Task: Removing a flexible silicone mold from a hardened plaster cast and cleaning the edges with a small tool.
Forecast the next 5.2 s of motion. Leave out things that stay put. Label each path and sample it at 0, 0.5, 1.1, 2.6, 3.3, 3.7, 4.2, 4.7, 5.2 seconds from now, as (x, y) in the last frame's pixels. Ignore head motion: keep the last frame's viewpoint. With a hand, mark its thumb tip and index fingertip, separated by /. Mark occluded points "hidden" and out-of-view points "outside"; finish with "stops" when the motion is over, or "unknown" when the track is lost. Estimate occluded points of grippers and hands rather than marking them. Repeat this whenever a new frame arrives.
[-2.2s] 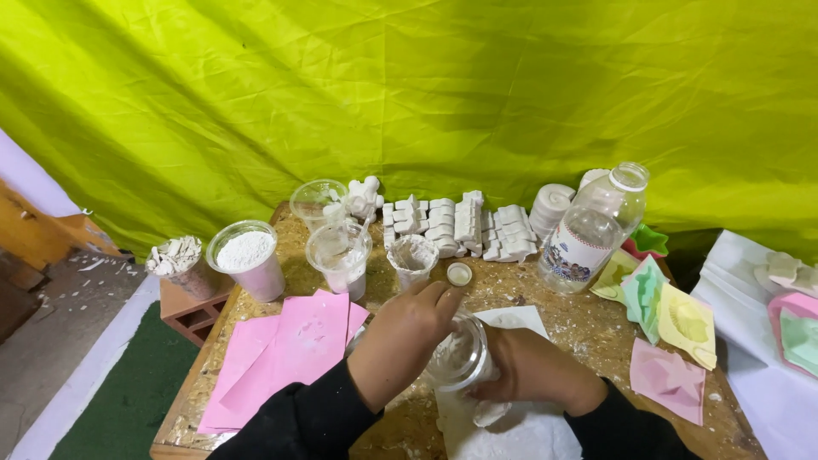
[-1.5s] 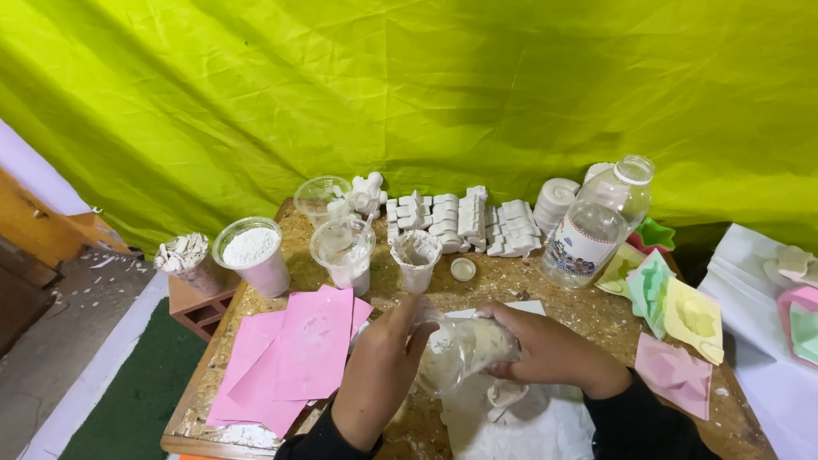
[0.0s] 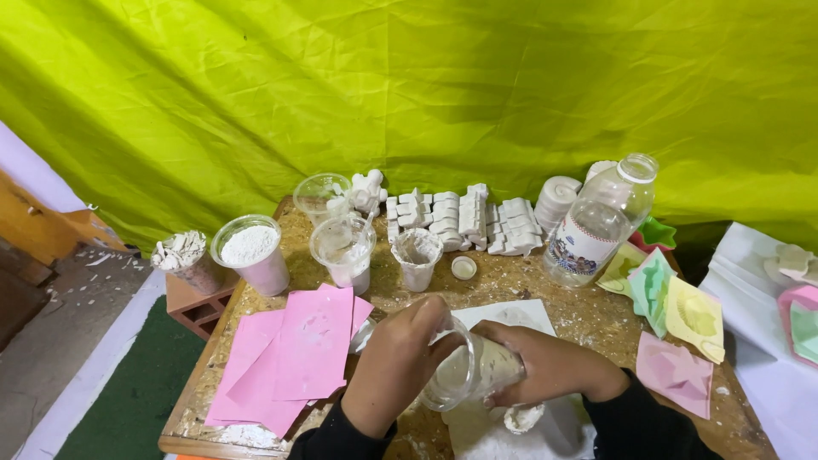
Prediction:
clear plastic cup with plaster residue: (470, 367) (481, 363) (487, 368) (509, 300) (504, 321) (488, 315) (504, 335) (504, 342) (504, 342)
plaster-coated stirring tool: (523, 417) (547, 403) (550, 399) (545, 360) (502, 379) (558, 311) (530, 319) (532, 310) (535, 310)
left hand: (460, 339)/(435, 333) (442, 335)/(466, 321) (486, 343)/(478, 336) (327, 139)/(307, 137) (517, 361)/(505, 275) (506, 356)/(478, 286) (513, 389)/(507, 290) (508, 330)/(509, 298) (511, 331)/(508, 306)
right hand: (482, 406)/(458, 348) (508, 394)/(488, 321) (506, 396)/(473, 338) (519, 341)/(522, 294) (489, 366)/(476, 323) (556, 320)/(540, 295) (528, 327)/(526, 311) (541, 335)/(525, 316) (540, 331)/(531, 317)

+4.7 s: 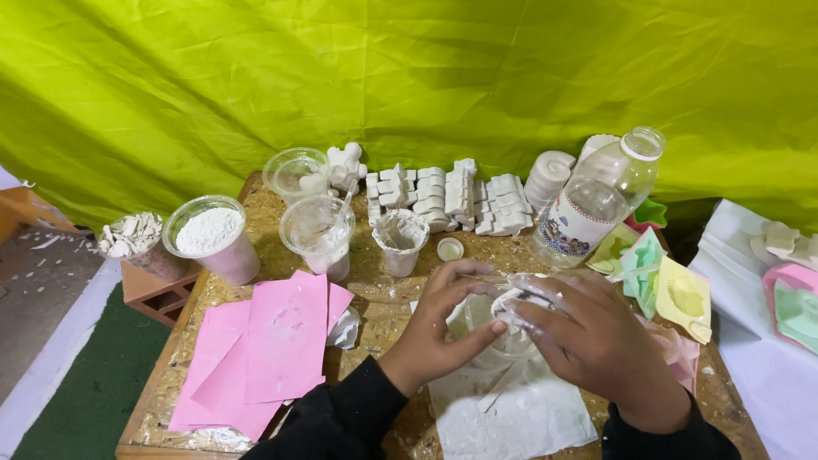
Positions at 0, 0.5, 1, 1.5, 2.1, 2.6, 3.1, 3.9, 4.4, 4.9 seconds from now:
plaster-coated stirring tool: (527, 299) (531, 301) (515, 286) (552, 301) (558, 300) (557, 298) (551, 292) (546, 293) (534, 296) (515, 312)
left hand: (503, 325)/(504, 288) (506, 325)/(502, 298) (477, 294)/(473, 282) (487, 305)/(487, 291) (493, 310)/(486, 302) (493, 311)/(490, 300) (492, 311)/(485, 303) (496, 313)/(486, 308) (492, 307)/(486, 306) (502, 313)/(493, 312)
right hand: (535, 325)/(519, 307) (535, 322)/(527, 308) (528, 314)/(533, 298) (520, 307)/(536, 291) (523, 304)/(524, 296) (522, 310)/(536, 296) (521, 310)/(529, 294) (513, 308)/(512, 299) (508, 321)/(509, 292) (516, 315)/(496, 288)

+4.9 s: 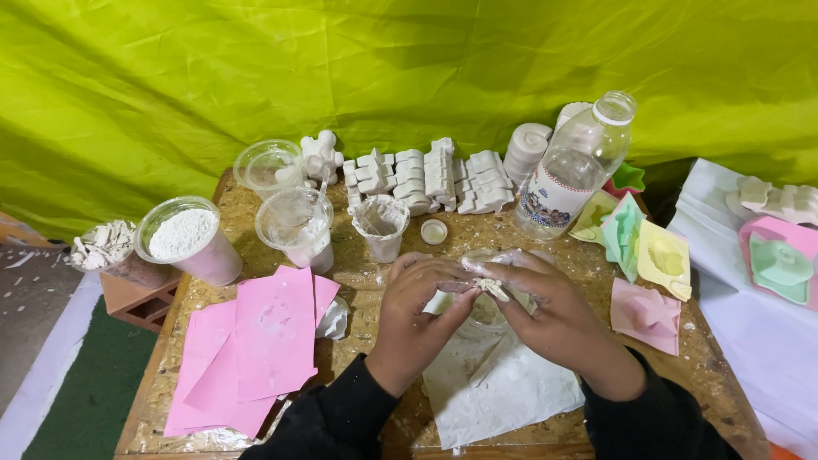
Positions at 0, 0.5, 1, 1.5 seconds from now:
plaster-coated stirring tool: (493, 287) (485, 276) (494, 280) (479, 278)

